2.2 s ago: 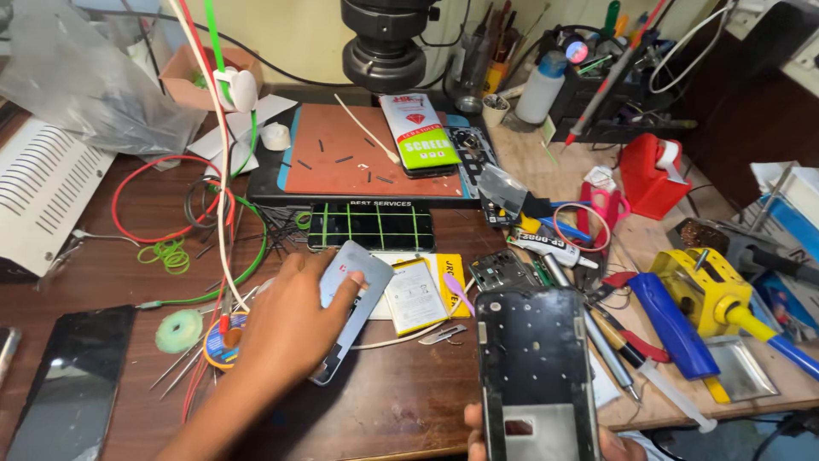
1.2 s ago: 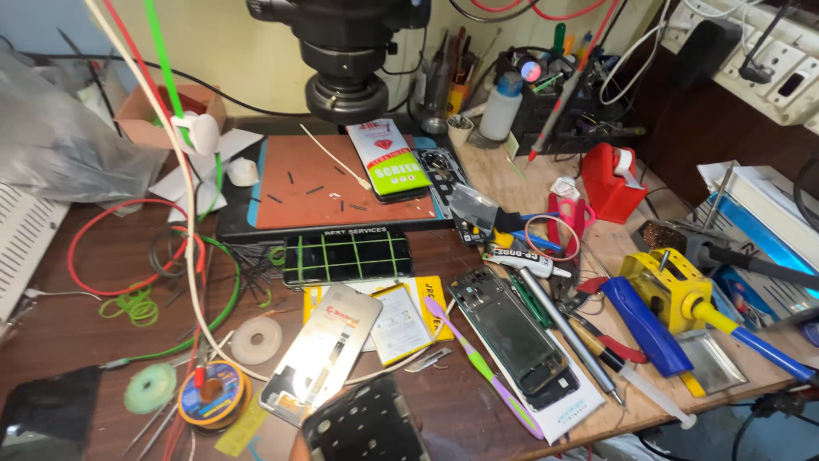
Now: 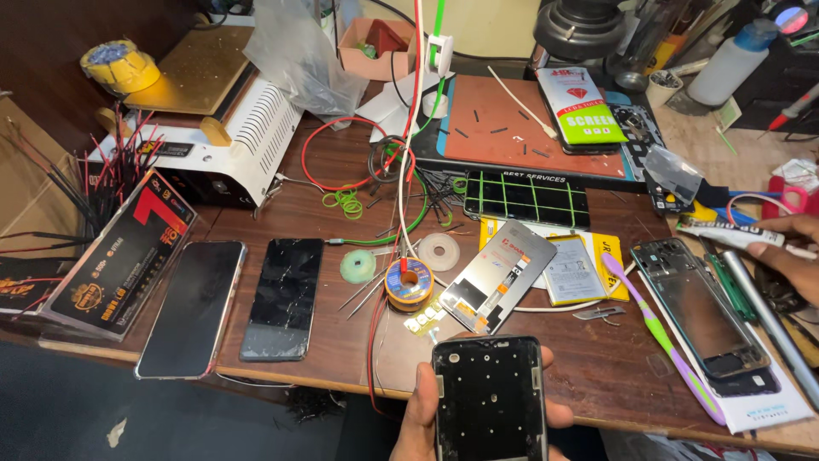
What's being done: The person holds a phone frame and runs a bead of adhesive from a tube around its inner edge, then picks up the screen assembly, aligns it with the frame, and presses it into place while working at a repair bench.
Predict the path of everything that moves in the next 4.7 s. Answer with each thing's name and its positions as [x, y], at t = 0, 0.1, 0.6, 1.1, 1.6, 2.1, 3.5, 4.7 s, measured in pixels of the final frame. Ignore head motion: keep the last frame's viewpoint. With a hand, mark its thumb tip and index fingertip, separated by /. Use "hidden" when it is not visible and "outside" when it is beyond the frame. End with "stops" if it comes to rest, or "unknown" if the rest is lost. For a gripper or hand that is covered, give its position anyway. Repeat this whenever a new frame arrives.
black phone frame: [493, 429] [493, 431] [491, 424] [499, 426] [507, 441] outside outside [510, 458]
white adhesive tube: [729, 234] [737, 230] [771, 189] [718, 272] [663, 358] [571, 394] [563, 389] [497, 343]
small white tube cap: [800, 252] [809, 241] [794, 301] [778, 368] [761, 440] [620, 411] [597, 404] [602, 342]
left hand: [413, 365]/[477, 321] [411, 367]/[479, 324] [410, 356]/[519, 345] [424, 356]/[526, 343] [436, 362]/[545, 362] [445, 365]/[542, 377] [439, 356]/[540, 380] [467, 363]/[540, 373]
right hand: [709, 215]/[716, 194] [721, 198]/[732, 180] [752, 169]/[778, 156] unknown

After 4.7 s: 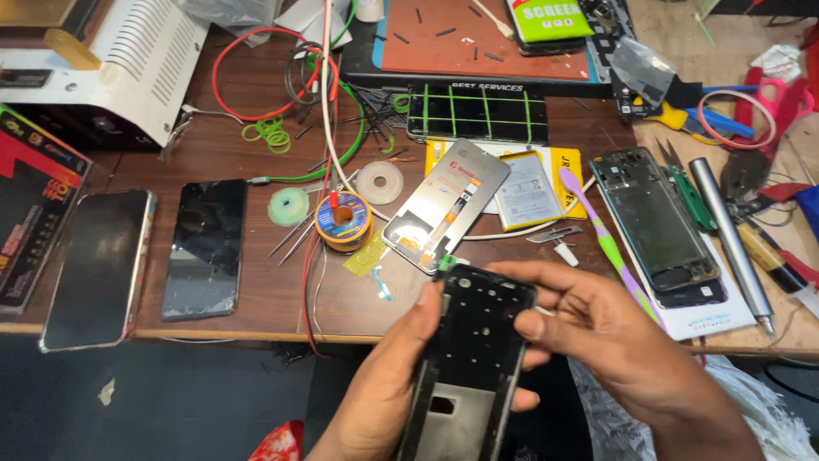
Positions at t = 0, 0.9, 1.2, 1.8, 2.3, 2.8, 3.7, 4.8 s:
black phone frame: [466, 378] [537, 399] [530, 427] [514, 421] [502, 419] [506, 418] [505, 417] [500, 426]
white adhesive tube: [450, 265] [656, 299] [657, 308] [766, 372] [632, 438] [609, 426] [603, 417] [613, 423]
left hand: [416, 289]/[498, 291] [418, 403]/[453, 389] [399, 382]/[471, 384] [430, 378]/[516, 355] [432, 374]/[517, 335] [437, 379]/[518, 338] [433, 375]/[525, 339] [440, 370]/[527, 346]
right hand: [523, 322]/[491, 283] [701, 319]/[632, 294] [684, 325]/[603, 307] [804, 428]/[783, 359] [666, 427]/[635, 424] [652, 404]/[628, 410] [655, 396]/[643, 414] [651, 428]/[633, 392]

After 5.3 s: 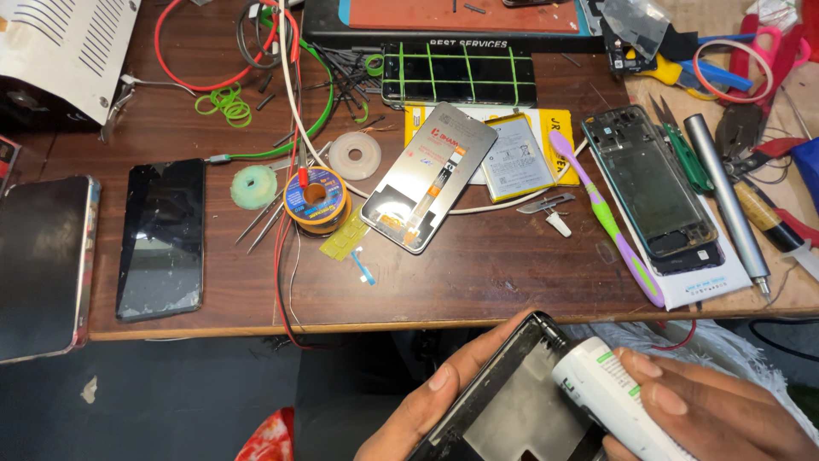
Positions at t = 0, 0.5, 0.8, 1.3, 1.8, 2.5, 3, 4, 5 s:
black phone frame: [499, 416] [500, 420] [497, 420] [498, 424] [498, 426] [460, 367] [462, 359] stops
white adhesive tube: [614, 401] [612, 408] [610, 412] [607, 417] [604, 421] [586, 343] [571, 347] [582, 345] [579, 347]
left hand: [439, 365]/[527, 326] [442, 358]/[536, 326] [442, 359]/[532, 331] [445, 357]/[539, 332] [443, 357]/[539, 333] [445, 282]/[527, 281] [448, 274]/[525, 276] stops
right hand: [648, 410]/[640, 356] [621, 437]/[645, 385] [640, 437]/[643, 377] [640, 446]/[649, 394] [645, 434]/[629, 381] [554, 341]/[580, 304] [543, 341]/[565, 304] [543, 346]/[565, 309] [543, 349]/[565, 310]

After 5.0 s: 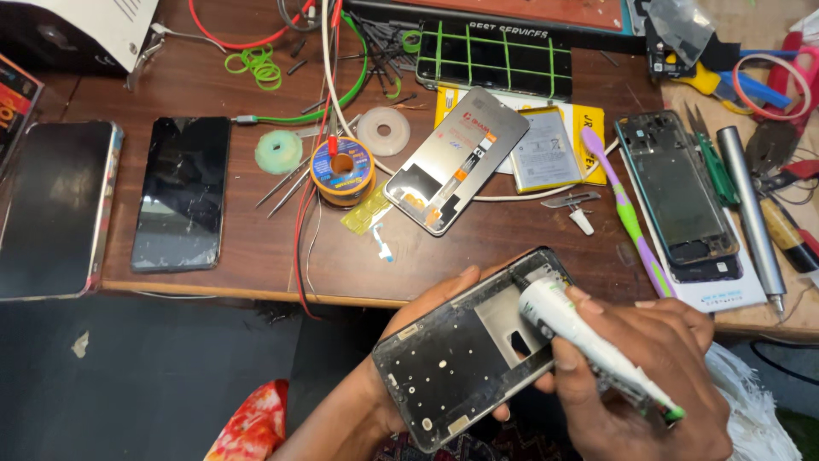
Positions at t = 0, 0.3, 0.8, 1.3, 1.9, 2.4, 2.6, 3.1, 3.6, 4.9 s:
black phone frame: [475, 348] [477, 346] [481, 344] [482, 346] [484, 346] [486, 345] [486, 345] [488, 344] stops
white adhesive tube: [591, 343] [585, 350] [570, 355] [574, 356] [562, 361] [560, 363] [553, 367] [541, 374] [537, 376] [514, 390]
left hand: [468, 265]/[538, 270] [469, 265]/[536, 276] [470, 268]/[535, 272] [471, 266]/[530, 295] [472, 265]/[535, 280] [472, 267]/[533, 282] [474, 266]/[537, 276] stops
right hand: [554, 342]/[581, 306] [547, 345]/[576, 308] [543, 350]/[569, 313] [539, 352]/[565, 315] [531, 362]/[556, 321] [524, 360]/[550, 322] [519, 367]/[544, 329] [511, 372]/[535, 335] [507, 375]/[528, 338] [485, 387]/[510, 350]

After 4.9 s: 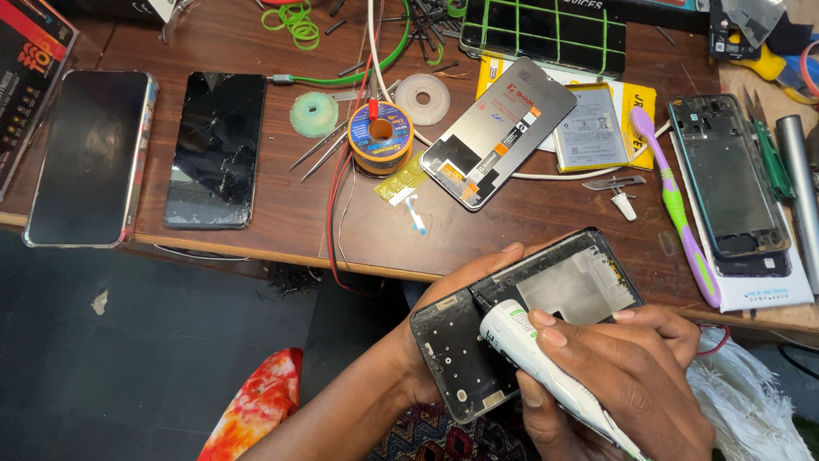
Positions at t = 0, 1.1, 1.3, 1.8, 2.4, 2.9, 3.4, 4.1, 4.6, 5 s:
white adhesive tube: [550, 371] [536, 378] [532, 381] [529, 381] [521, 385] [512, 387] [505, 391] [497, 394] [503, 395] [524, 395]
right hand: [519, 367]/[549, 331] [507, 375]/[537, 339] [500, 381]/[533, 341] [499, 384]/[531, 342] [491, 389]/[524, 349] [485, 388]/[512, 352] [477, 391]/[504, 355] [470, 397]/[497, 361] [474, 403]/[500, 362] [489, 393]/[510, 353]

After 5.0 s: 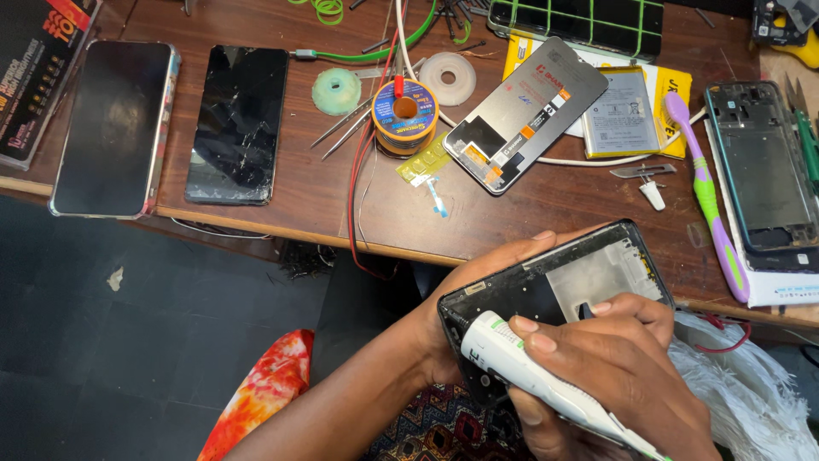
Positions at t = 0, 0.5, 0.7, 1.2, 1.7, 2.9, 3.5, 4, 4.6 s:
white adhesive tube: [545, 380] [551, 383] [555, 386] [565, 386] [578, 389] [597, 385] [604, 389] [616, 393] [625, 395]
left hand: [540, 236]/[592, 259] [546, 238]/[605, 247] [546, 239]/[602, 250] [547, 240]/[605, 247] [553, 240]/[610, 248] [548, 240]/[594, 265] [552, 241]/[602, 254] stops
right hand: [509, 377]/[533, 337] [511, 382]/[538, 341] [521, 387]/[546, 345] [527, 387]/[547, 344] [543, 391]/[558, 343] [563, 388]/[575, 338] [570, 394]/[579, 341] [585, 394]/[587, 345] [592, 396]/[595, 348]

